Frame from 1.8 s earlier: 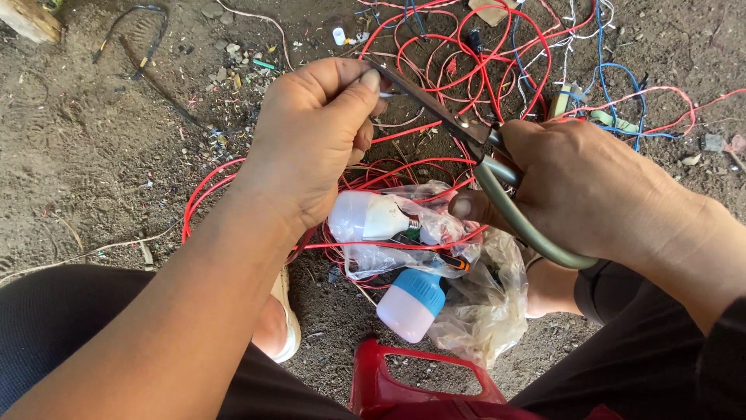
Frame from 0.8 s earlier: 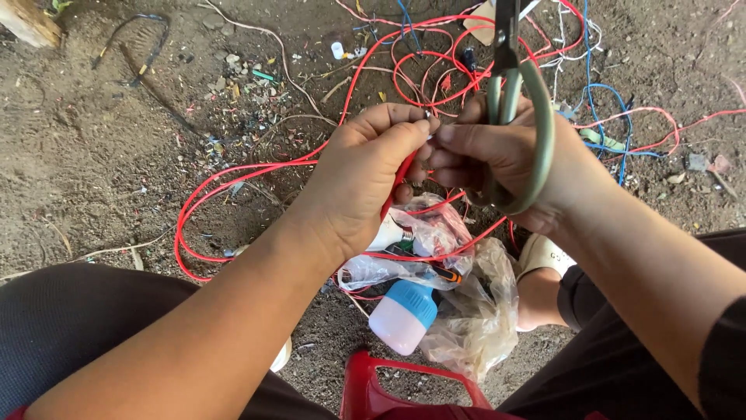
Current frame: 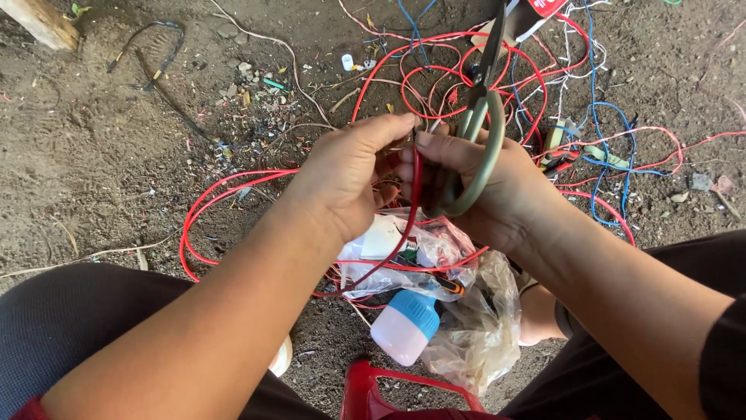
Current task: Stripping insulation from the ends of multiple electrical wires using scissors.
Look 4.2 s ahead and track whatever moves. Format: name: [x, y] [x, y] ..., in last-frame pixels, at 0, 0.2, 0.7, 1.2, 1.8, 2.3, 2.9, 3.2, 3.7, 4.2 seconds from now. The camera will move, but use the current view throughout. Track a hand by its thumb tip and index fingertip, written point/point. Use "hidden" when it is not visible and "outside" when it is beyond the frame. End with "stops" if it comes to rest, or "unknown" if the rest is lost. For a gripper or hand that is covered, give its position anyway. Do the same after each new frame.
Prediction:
green-handled scissors: [480, 99] [482, 96] [497, 89] [511, 78] [504, 83] [527, 77] [497, 165] [493, 168] [508, 166] [516, 157]
red electrical cable: [414, 204] [430, 203] [445, 202] [450, 201] [445, 193] [417, 174] [268, 207] [370, 127] [380, 125] [384, 124]
left hand: [416, 119]/[413, 126] [420, 125]/[421, 124] [412, 124]/[419, 132] [428, 124]/[434, 113] [403, 119]/[413, 114] [452, 144]/[451, 143] [393, 116]/[400, 108] [403, 114]/[405, 123] [409, 123]/[415, 125] [412, 119]/[423, 112]
right hand: [420, 142]/[419, 148] [424, 148]/[420, 146] [432, 142]/[449, 137] [439, 136]/[446, 136] [443, 133]/[457, 120] [454, 125]/[455, 129] [472, 222]/[525, 184] [473, 226]/[523, 192] [488, 217]/[538, 183] [498, 208]/[538, 167]

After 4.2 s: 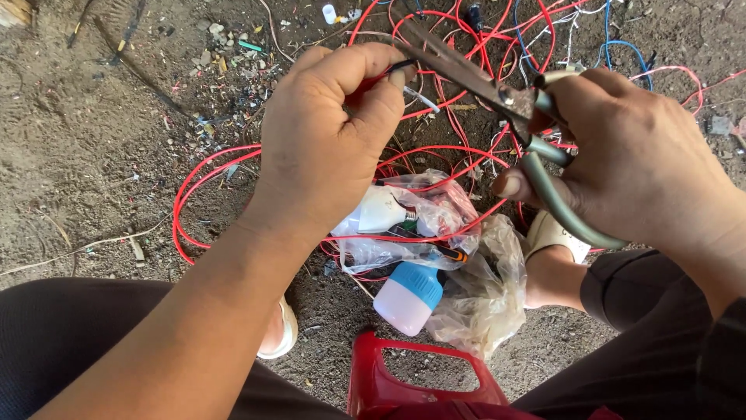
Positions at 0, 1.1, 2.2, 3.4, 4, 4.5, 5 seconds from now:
green-handled scissors: [525, 119] [517, 142] [545, 129] [539, 123] [636, 25] [513, 25] [594, 15]
red electrical cable: [361, 91] [347, 104] [306, 174] [321, 170] [310, 194] [363, 178] [420, 169]
left hand: [396, 83]/[410, 72] [395, 77]/[409, 77] [364, 110]/[385, 88] [379, 92]/[396, 82] [380, 93]/[399, 87] [426, 110]/[440, 119] [431, 89]/[464, 141]
right hand: [503, 182]/[551, 129] [484, 181]/[529, 174] [550, 222]/[572, 134] [520, 163]/[586, 143] [574, 59]/[578, 113] [449, 107]/[442, 115] [482, 67]/[469, 66]

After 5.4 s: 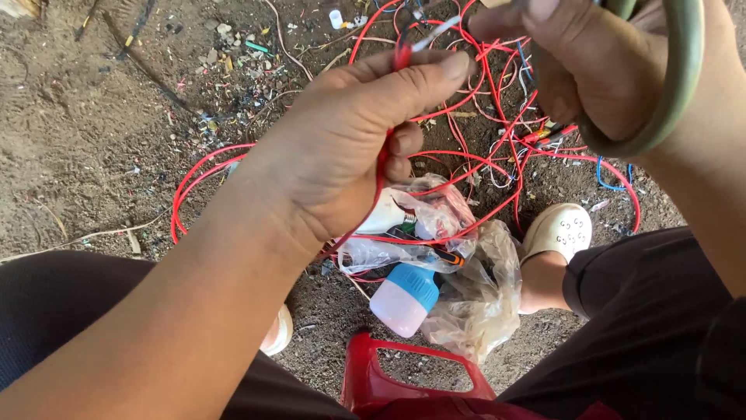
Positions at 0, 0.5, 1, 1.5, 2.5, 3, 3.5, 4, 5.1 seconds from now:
green-handled scissors: [664, 52] [659, 64] [693, 72] [565, 13] [438, 150] [410, 212] [412, 220] [414, 218] [427, 203]
red electrical cable: [384, 163] [426, 144] [437, 156] [416, 93] [345, 169] [357, 232] [353, 229] [341, 245] [312, 146]
left hand: [461, 68]/[444, 65] [481, 56]/[492, 94] [497, 55]/[502, 97] [468, 57]/[468, 89] [333, 58]/[346, 59] [373, 114]/[362, 117] [367, 125]/[357, 139] [372, 120]/[346, 137] [386, 118]/[362, 127]
right hand: outside/[506, 27] outside/[485, 51] [527, 9]/[489, 24] [479, 37]/[488, 79] [409, 183]/[409, 186] [387, 242]/[405, 260] [389, 246]/[425, 265] [390, 248]/[421, 261] [412, 224]/[453, 239]

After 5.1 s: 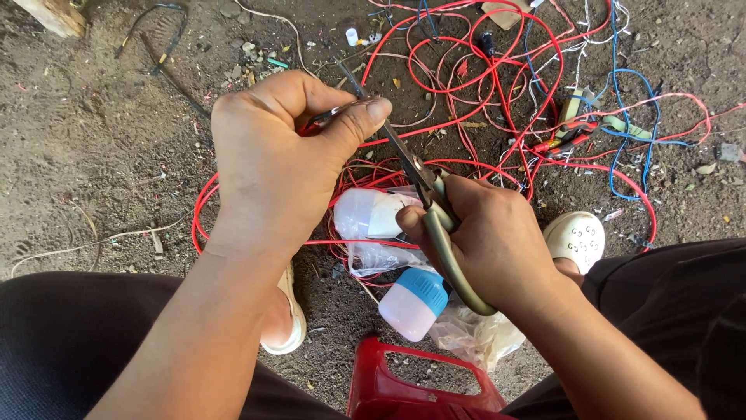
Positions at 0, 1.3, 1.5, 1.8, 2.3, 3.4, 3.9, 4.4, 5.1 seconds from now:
green-handled scissors: [427, 192] [421, 191] [531, 117] [563, 122] [603, 117] [454, 164] [440, 185] [442, 187] [502, 136]
red electrical cable: [321, 131] [313, 126] [299, 122] [412, 182] [435, 190] [350, 224] [341, 223] [334, 225] [335, 229]
left hand: [385, 107]/[364, 114] [379, 104]/[343, 121] [364, 92]/[331, 123] [461, 174]/[445, 189] [479, 170]/[460, 195] [379, 75]/[375, 79] [359, 63]/[354, 72] [359, 71]/[351, 76] [353, 77]/[357, 85]
right hand: [412, 212]/[451, 227] [411, 203]/[428, 219] [497, 129]/[469, 171] [474, 160]/[478, 177] [490, 173]/[498, 188] [426, 215]/[434, 185] [416, 226]/[418, 206] [433, 220]/[416, 227] [543, 153]/[448, 200]

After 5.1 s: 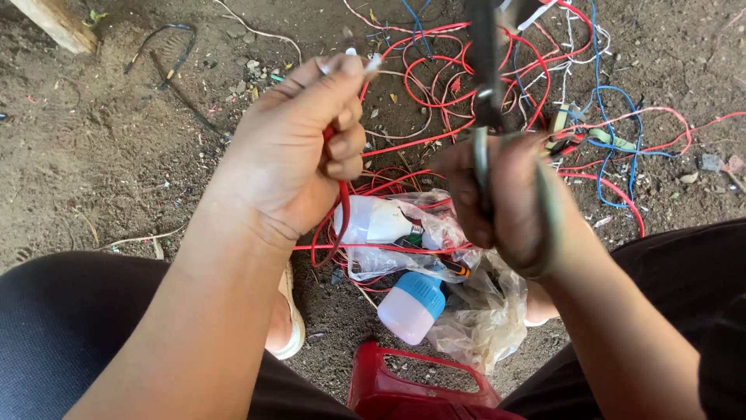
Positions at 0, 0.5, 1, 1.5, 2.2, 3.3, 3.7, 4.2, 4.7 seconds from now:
green-handled scissors: [490, 117] [427, 171] [430, 171] [432, 174] [438, 171] [444, 169] [447, 176] [447, 183] [439, 184]
red electrical cable: [344, 201] [351, 202] [347, 185] [324, 104] [303, 220] [312, 221] [300, 228] [340, 105] [341, 102]
left hand: [362, 65]/[365, 73] [362, 61]/[354, 74] [375, 61]/[353, 80] [393, 73]/[354, 89] [362, 66]/[356, 110] [379, 79]/[363, 113] [383, 78]/[354, 120] [396, 77]/[341, 122] [401, 78]/[333, 124]
right hand: [523, 125]/[444, 180] [405, 208]/[419, 193] [414, 200]/[420, 200] [415, 201]/[433, 210] [420, 204]/[453, 206] [425, 215]/[448, 195] [422, 204]/[451, 205] [429, 199]/[459, 221] [423, 203]/[450, 225]

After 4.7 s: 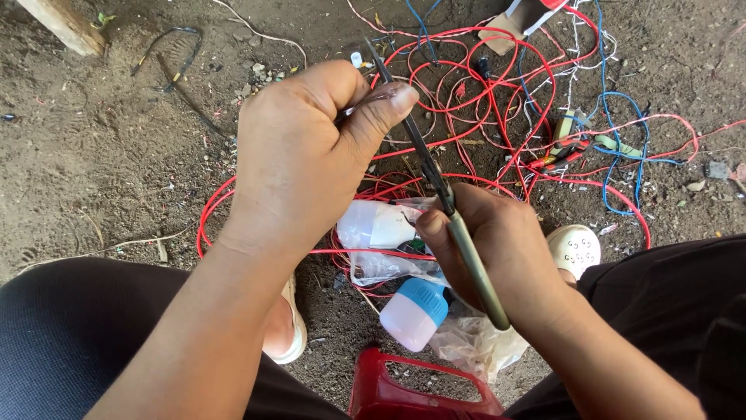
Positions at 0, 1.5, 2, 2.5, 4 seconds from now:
green-handled scissors: [444, 196] [556, 138] [563, 140] [562, 137] [582, 133]
red electrical cable: [346, 117] [446, 226] [453, 230] [454, 224] [453, 234]
left hand: [407, 93]/[338, 139] [331, 126]/[369, 102] unknown
right hand: [427, 215]/[454, 238] [475, 162]/[498, 168] [489, 157]/[513, 168] [489, 155]/[503, 163] [504, 154]/[505, 168]

